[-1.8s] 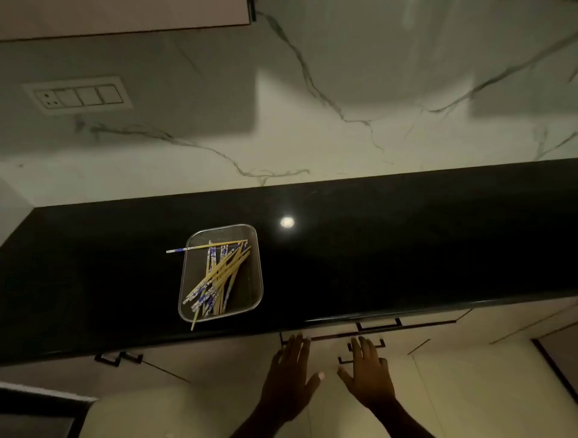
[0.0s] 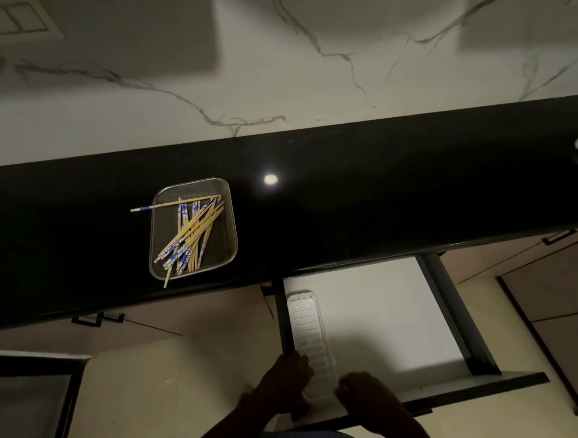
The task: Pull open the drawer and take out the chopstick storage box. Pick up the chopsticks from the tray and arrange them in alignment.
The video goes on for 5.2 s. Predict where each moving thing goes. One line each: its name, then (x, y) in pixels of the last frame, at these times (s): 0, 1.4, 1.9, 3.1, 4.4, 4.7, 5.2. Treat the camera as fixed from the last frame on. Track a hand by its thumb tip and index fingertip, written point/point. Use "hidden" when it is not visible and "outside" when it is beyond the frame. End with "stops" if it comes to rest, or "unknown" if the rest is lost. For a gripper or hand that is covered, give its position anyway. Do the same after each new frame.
kitchen drawer with white interior: (384, 332) (353, 287) stops
bunch of blue-patterned wooden chopsticks: hidden hidden hidden (161, 225) (136, 276) (136, 272) (170, 262)
left hand: (301, 395)/(302, 373) (246, 293)/(243, 267) (175, 255)/(175, 249) (145, 190)/(128, 168) (122, 244)/(103, 222) (120, 240)/(99, 217) (156, 223)/(140, 197)
right hand: (351, 392)/(359, 396) (250, 294)/(245, 294) (195, 254)/(196, 261) (155, 224)/(156, 246) (179, 232)/(167, 225) (171, 203)/(168, 204) (165, 235)/(162, 240)

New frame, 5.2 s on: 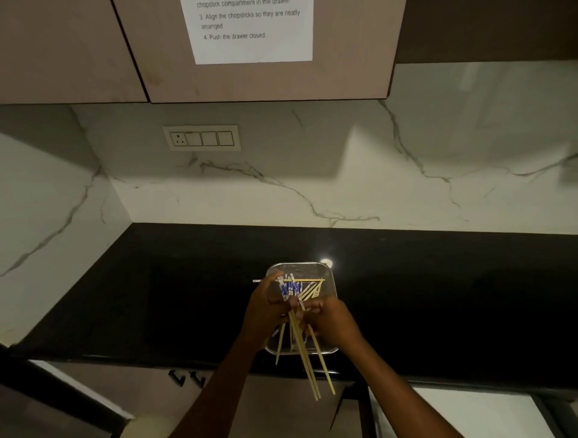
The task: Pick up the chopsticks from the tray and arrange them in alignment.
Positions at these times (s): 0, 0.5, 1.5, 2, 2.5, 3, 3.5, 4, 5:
bunch of blue-patterned wooden chopsticks: (303, 340) (319, 357) (262, 355) (254, 350) (288, 341) (323, 353) (337, 362) (372, 402) outside
left hand: (300, 301)/(286, 275) (317, 314)/(306, 287) (258, 332)/(261, 330) (252, 327)/(254, 325) (284, 314)/(288, 313) (316, 322)/(318, 324) (332, 333)/(332, 331) (370, 370)/(369, 366) outside/(394, 422)
right hand: (302, 313)/(298, 316) (308, 333)/(305, 326) (297, 323)/(290, 311) (299, 311)/(290, 297) (302, 318)/(297, 319) (318, 323)/(317, 335) (337, 337)/(340, 324) (367, 347)/(362, 320) outside

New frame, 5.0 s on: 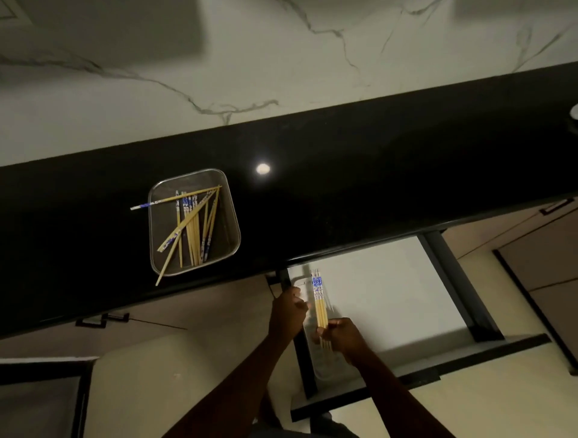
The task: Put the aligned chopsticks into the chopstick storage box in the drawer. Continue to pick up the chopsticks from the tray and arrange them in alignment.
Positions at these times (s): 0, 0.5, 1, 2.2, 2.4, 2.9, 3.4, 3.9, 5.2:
bunch of blue-patterned wooden chopsticks: (322, 309) (314, 330) (310, 334) (312, 334) (311, 334) (312, 335) (312, 338) (290, 311) (290, 311)
left hand: (309, 304)/(300, 293) (315, 328)/(317, 311) (304, 333)/(310, 318) (311, 340)/(312, 326) (312, 335)/(314, 321) (309, 333)/(312, 320) (314, 317)/(314, 296) (252, 260)/(247, 235) (141, 242)/(134, 230)
right hand: (321, 333)/(317, 331) (315, 338)/(320, 332) (316, 338)/(319, 335) (313, 335)/(315, 336) (313, 336)/(315, 333) (312, 338)/(312, 336) (315, 325)/(316, 321) (272, 259)/(277, 243) (154, 209)/(153, 216)

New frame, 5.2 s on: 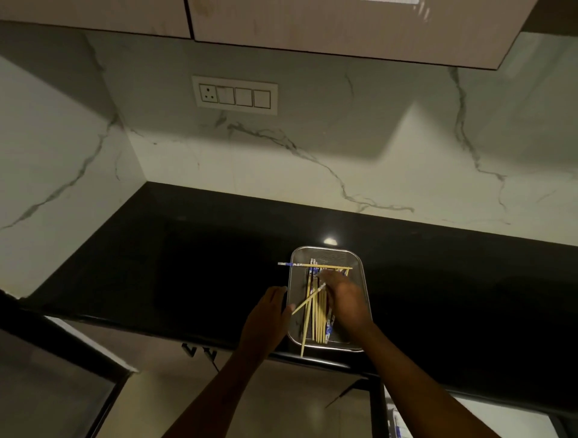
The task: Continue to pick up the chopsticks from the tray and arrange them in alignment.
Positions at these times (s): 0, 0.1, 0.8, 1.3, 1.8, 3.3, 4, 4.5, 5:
bunch of blue-patterned wooden chopsticks: (322, 303) (329, 299) (292, 308) (286, 330) (325, 339) (298, 316) (322, 349) (304, 344) (303, 336)
left hand: (293, 304)/(287, 289) (304, 302)/(299, 285) (295, 303)/(303, 302) (294, 313)/(301, 313) (325, 323)/(333, 319) (303, 301)/(308, 297) (327, 334)/(332, 329) (308, 327)/(314, 325) (304, 319)/(311, 315)
right hand: (320, 281)/(313, 284) (327, 275)/(322, 277) (304, 324)/(310, 332) (319, 338)/(315, 347) (327, 346)/(326, 358) (319, 280)/(322, 283) (334, 329)/(328, 336) (330, 309)/(332, 308) (331, 319)/(329, 322)

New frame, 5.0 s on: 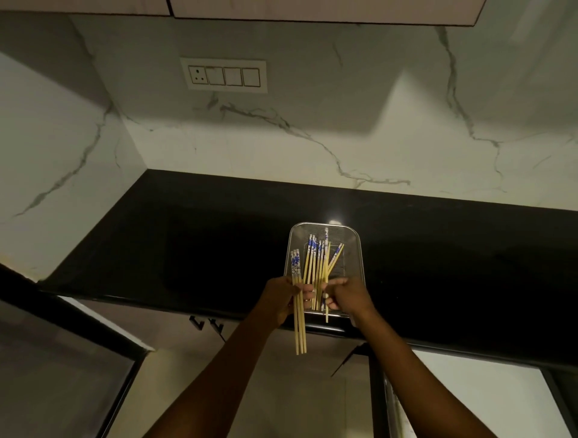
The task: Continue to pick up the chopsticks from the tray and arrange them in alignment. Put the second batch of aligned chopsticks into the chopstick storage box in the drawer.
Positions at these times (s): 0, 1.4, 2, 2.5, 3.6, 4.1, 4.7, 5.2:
bunch of blue-patterned wooden chopsticks: (299, 303) (405, 362) (426, 378) (458, 410) (444, 430) outside (426, 437) (424, 435)
left hand: (299, 287)/(306, 283) (400, 339)/(397, 328) (416, 356)/(416, 352) (446, 393)/(448, 385) (424, 428)/(423, 414) (431, 427)/(418, 387) (421, 406)/(416, 396) (415, 414)/(414, 396)
right hand: (325, 285)/(323, 288) (392, 306)/(386, 282) (418, 377)/(412, 386) (435, 419)/(437, 427) outside outside outside outside

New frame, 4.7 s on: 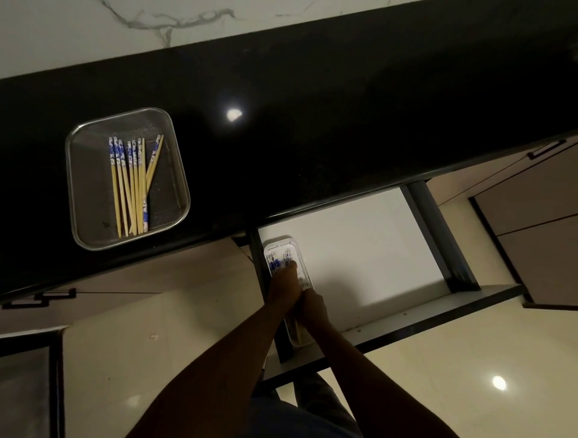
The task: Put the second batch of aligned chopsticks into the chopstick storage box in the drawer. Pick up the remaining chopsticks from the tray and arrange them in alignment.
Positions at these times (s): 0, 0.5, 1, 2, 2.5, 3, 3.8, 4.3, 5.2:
bunch of blue-patterned wooden chopsticks: (294, 296) (293, 295) (293, 296) (262, 326) hidden hidden hidden hidden hidden
bunch of blue-patterned wooden chopsticks: hidden hidden hidden hidden (131, 192) (99, 214) (66, 238) (87, 226) (68, 236)
left hand: (295, 269)/(293, 261) (292, 277)/(291, 261) (288, 276)/(287, 253) (154, 216)/(153, 207) (71, 214)/(68, 202) (56, 187)/(109, 208) (69, 211)/(76, 209) (82, 201)/(95, 192) (59, 210)/(70, 205)
right hand: (293, 303)/(296, 304) (288, 303)/(293, 304) (287, 304)/(296, 302) (176, 215)/(174, 197) (130, 212)/(135, 205) (120, 193)/(105, 190) (124, 200)/(129, 200) (103, 250)/(107, 248) (117, 206)/(128, 207)

